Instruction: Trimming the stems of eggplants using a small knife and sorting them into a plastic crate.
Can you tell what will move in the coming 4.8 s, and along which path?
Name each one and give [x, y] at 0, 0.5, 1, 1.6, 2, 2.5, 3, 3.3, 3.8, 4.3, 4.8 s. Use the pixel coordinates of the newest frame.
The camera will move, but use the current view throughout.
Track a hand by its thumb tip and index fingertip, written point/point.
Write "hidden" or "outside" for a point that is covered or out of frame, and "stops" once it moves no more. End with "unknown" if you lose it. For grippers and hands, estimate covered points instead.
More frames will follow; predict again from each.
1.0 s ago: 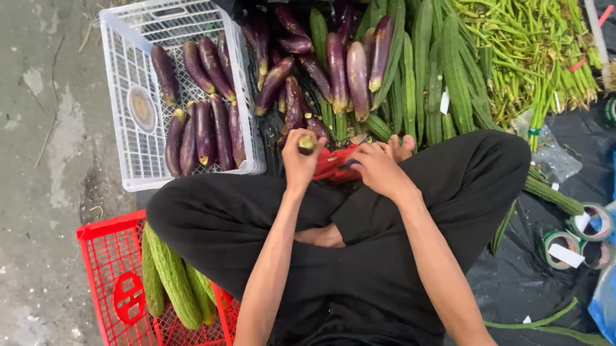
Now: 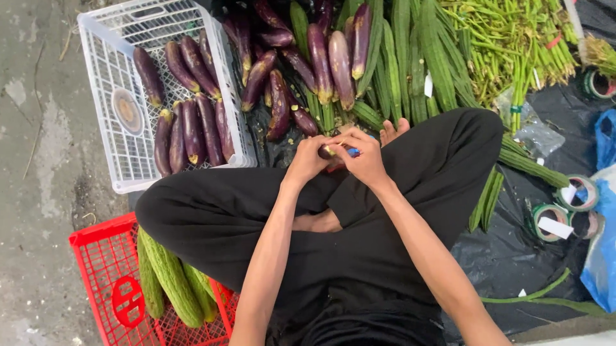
purple eggplant: [326, 152] [325, 152] [327, 151] [325, 148] [324, 150] [322, 151] [312, 138] [319, 144] [312, 138] [321, 143] [325, 145]
green eggplant stem piece: hidden hidden hidden hidden hidden hidden hidden hidden [350, 135] [357, 134] [408, 122]
left hand: [333, 160]/[334, 147] [331, 156]/[330, 152] [337, 163]/[334, 148] [343, 163]/[339, 134] [340, 161]/[336, 135] [337, 161]/[338, 135] [330, 141]/[326, 130] [333, 148]/[335, 134] [330, 141]/[327, 128] [337, 150]/[331, 144] [344, 153]/[329, 147]
right hand: [329, 145]/[331, 146] [329, 148]/[326, 150] [331, 138]/[336, 149] [380, 130]/[365, 125] [341, 147]/[332, 138] [329, 149]/[333, 150] [342, 151]/[335, 126] [337, 152]/[330, 139] [342, 140]/[347, 127] [348, 137]/[354, 127] [393, 123]/[409, 102]

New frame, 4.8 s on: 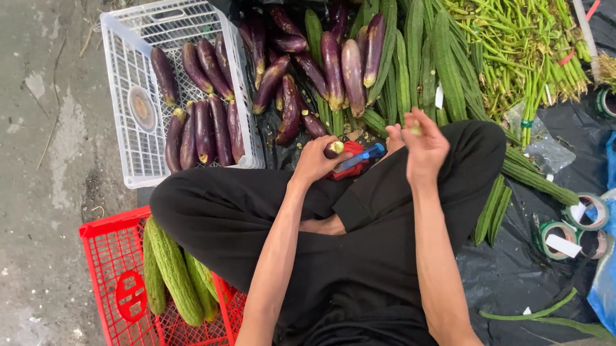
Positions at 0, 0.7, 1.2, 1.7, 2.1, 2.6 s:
purple eggplant: [333, 150] [332, 149] [333, 150] [327, 143] [322, 138] [322, 136]
green eggplant stem piece: [415, 130] [364, 148] hidden hidden hidden hidden
left hand: [351, 158]/[337, 152] [351, 159]/[335, 152] [351, 159]/[335, 151] [339, 151]/[330, 143] [337, 143]/[326, 135] [336, 142]/[322, 131]
right hand: [400, 131]/[417, 110] [356, 156]/[357, 143] [437, 113]/[425, 100] [347, 166]/[346, 155] [357, 172]/[346, 166] [373, 138]/[363, 127]

